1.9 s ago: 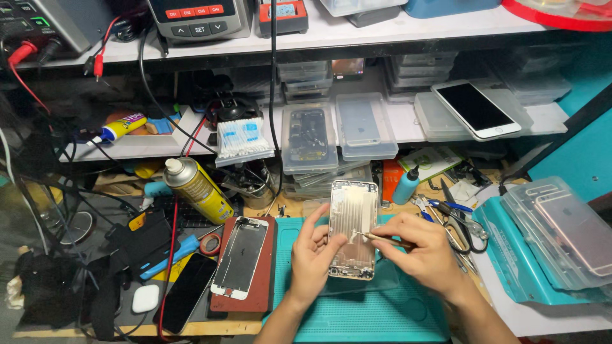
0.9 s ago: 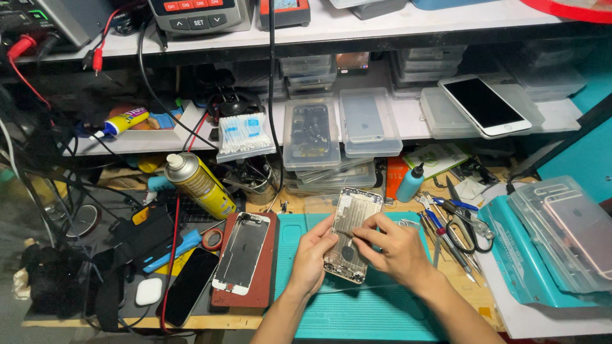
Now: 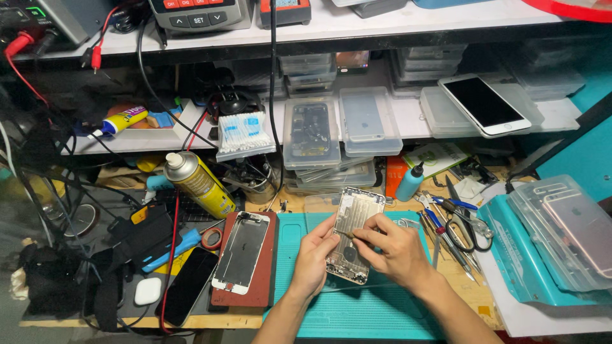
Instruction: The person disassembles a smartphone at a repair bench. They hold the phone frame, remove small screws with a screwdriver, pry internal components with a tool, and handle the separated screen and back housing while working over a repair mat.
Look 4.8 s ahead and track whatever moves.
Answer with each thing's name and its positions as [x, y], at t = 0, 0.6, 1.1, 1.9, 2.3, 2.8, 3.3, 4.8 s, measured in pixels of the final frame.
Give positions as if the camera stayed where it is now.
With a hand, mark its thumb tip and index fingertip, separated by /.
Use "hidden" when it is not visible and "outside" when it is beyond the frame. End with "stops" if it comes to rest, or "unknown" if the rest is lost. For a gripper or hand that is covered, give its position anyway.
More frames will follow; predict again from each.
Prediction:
gold phone back housing: [355, 235] [355, 232] [358, 232] [359, 231] [359, 233] [353, 232] [341, 238] [342, 229]
small brass screwdriver: [365, 241] [363, 238] [368, 238] [368, 237] [369, 238] [363, 238] [404, 200] [401, 212]
left hand: [339, 236]/[344, 210] [340, 234]/[345, 212] [341, 236]/[347, 214] [343, 233]/[349, 212] [342, 234]/[347, 213] [338, 234]/[343, 213] [323, 231]/[332, 219] [321, 239]/[326, 213]
right hand: [357, 244]/[355, 232] [357, 238]/[355, 229] [357, 242]/[359, 229] [358, 242]/[360, 228] [359, 234]/[360, 228] [351, 240]/[353, 231] [394, 198]/[386, 194] [392, 217]/[387, 220]

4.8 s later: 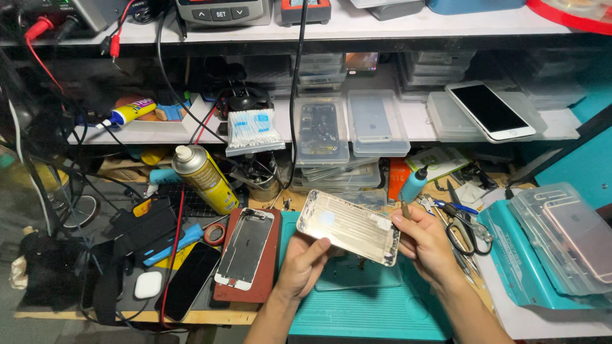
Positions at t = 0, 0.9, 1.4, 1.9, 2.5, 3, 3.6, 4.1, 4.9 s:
gold phone back housing: [349, 227] [333, 229] [347, 252] [320, 222] [313, 219] [317, 218] [315, 217] stops
small brass screwdriver: [406, 213] [382, 249] [395, 209] [389, 244] [376, 250] [371, 254] [386, 249] [372, 250] [369, 256]
left hand: [329, 236]/[334, 211] [309, 215]/[321, 216] [331, 226]/[346, 229] [306, 229]/[313, 206] [300, 227]/[304, 205] [304, 226]/[308, 204] [303, 225]/[304, 204] stops
right hand: [397, 218]/[393, 220] [364, 272]/[367, 261] [397, 206]/[378, 205] [384, 249]/[379, 241] [373, 264]/[376, 255] [369, 266]/[370, 261] [387, 261]/[378, 248] [370, 256]/[367, 252] [370, 262]/[371, 260]

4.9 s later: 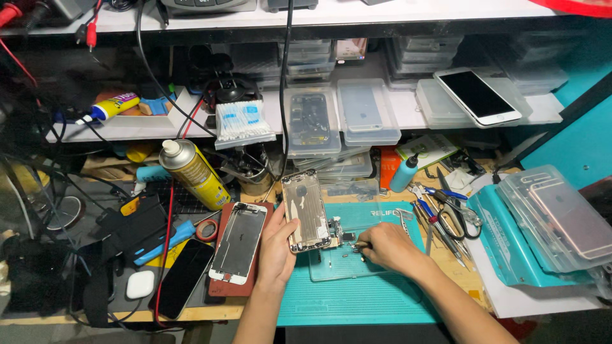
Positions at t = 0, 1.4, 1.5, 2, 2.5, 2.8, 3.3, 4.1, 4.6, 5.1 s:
gold phone back housing: [306, 211] [359, 231] [360, 231] [359, 233] [361, 234] [359, 234] [354, 230] [349, 251] [346, 246] [345, 248]
small brass screwdriver: [363, 245] [385, 236] [385, 238] [384, 240] [382, 239] [377, 236] [371, 235] [355, 237] [356, 224] [357, 224]
left hand: [295, 220]/[293, 197] [358, 243]/[358, 238] [358, 242]/[358, 239] [354, 238]/[355, 238] [356, 239]/[360, 238] [353, 238]/[357, 238] [348, 229]/[354, 229] [349, 244]/[349, 219] [337, 236]/[341, 216] [334, 238]/[340, 222]
right hand: [364, 251]/[366, 248] [371, 241]/[374, 233] [371, 241]/[374, 234] [373, 242]/[376, 238] [368, 239]/[367, 232] [368, 238]/[367, 229] [361, 240]/[360, 231] [352, 243]/[350, 234] [349, 230]/[347, 222] [351, 231]/[349, 223]

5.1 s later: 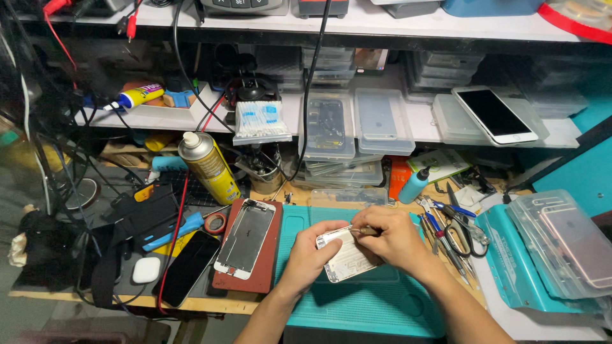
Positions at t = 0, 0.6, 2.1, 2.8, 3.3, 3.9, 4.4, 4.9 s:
gold phone back housing: [351, 252] [346, 259] [350, 234] [352, 237] stops
left hand: [340, 242]/[348, 227] [345, 238]/[341, 235] [332, 230]/[333, 224] [336, 228]/[335, 228] [337, 231]/[335, 228] [336, 232]/[334, 230] [338, 235]/[338, 234] [338, 236]/[336, 236]
right hand: [358, 236]/[357, 228] [352, 243]/[352, 236] [371, 213]/[366, 194] [367, 216]/[362, 196] stops

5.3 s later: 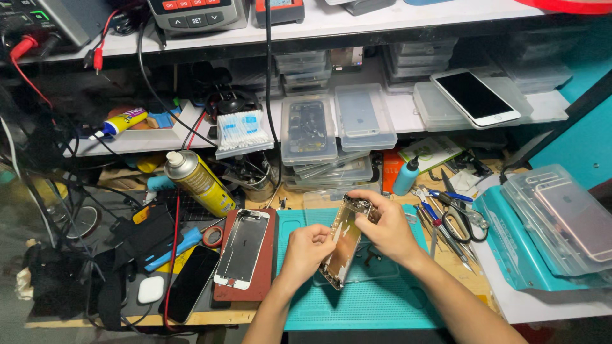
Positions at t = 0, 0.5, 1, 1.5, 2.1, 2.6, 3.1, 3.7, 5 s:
gold phone back housing: [344, 242] [336, 217] [323, 209] [338, 213] [331, 213] [331, 214] [329, 216] [327, 219] [319, 218]
left hand: [336, 238]/[337, 237] [322, 218]/[328, 217] [316, 217]/[323, 218] [328, 220]/[334, 220] [323, 221]/[327, 221] [322, 223]/[328, 220] [319, 223]/[323, 223] [316, 226]/[321, 227] [309, 226]/[314, 224]
right hand: [356, 215]/[349, 195] [404, 188]/[398, 201] [396, 237]/[394, 230] [390, 240]/[393, 236] [399, 242]/[396, 235] [398, 242]/[397, 238] [396, 240]/[397, 237] [397, 246]/[394, 238] [388, 228]/[380, 226]

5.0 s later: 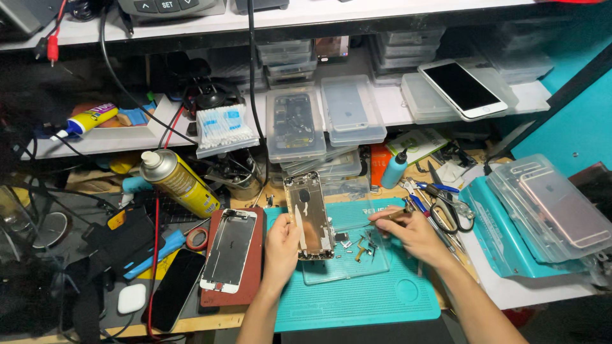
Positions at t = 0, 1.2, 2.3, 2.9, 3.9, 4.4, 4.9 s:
gold phone back housing: [309, 216] [309, 218] [299, 217] [296, 218] [297, 219] [343, 235] [346, 231]
small brass screwdriver: [392, 217] [368, 216] [375, 236] [358, 245] [364, 253] [376, 236] [363, 238]
left hand: [298, 224]/[303, 222] [298, 229]/[303, 224] [288, 228]/[294, 226] [286, 228]/[291, 227] [283, 228]/[290, 223] [322, 237]/[325, 220] [333, 246]/[331, 238]
right hand: [378, 223]/[371, 221] [369, 222]/[369, 235] [373, 238]/[374, 234] [353, 250]/[348, 242] [359, 260]/[356, 254] [370, 241]/[366, 233] [363, 246]/[358, 237]

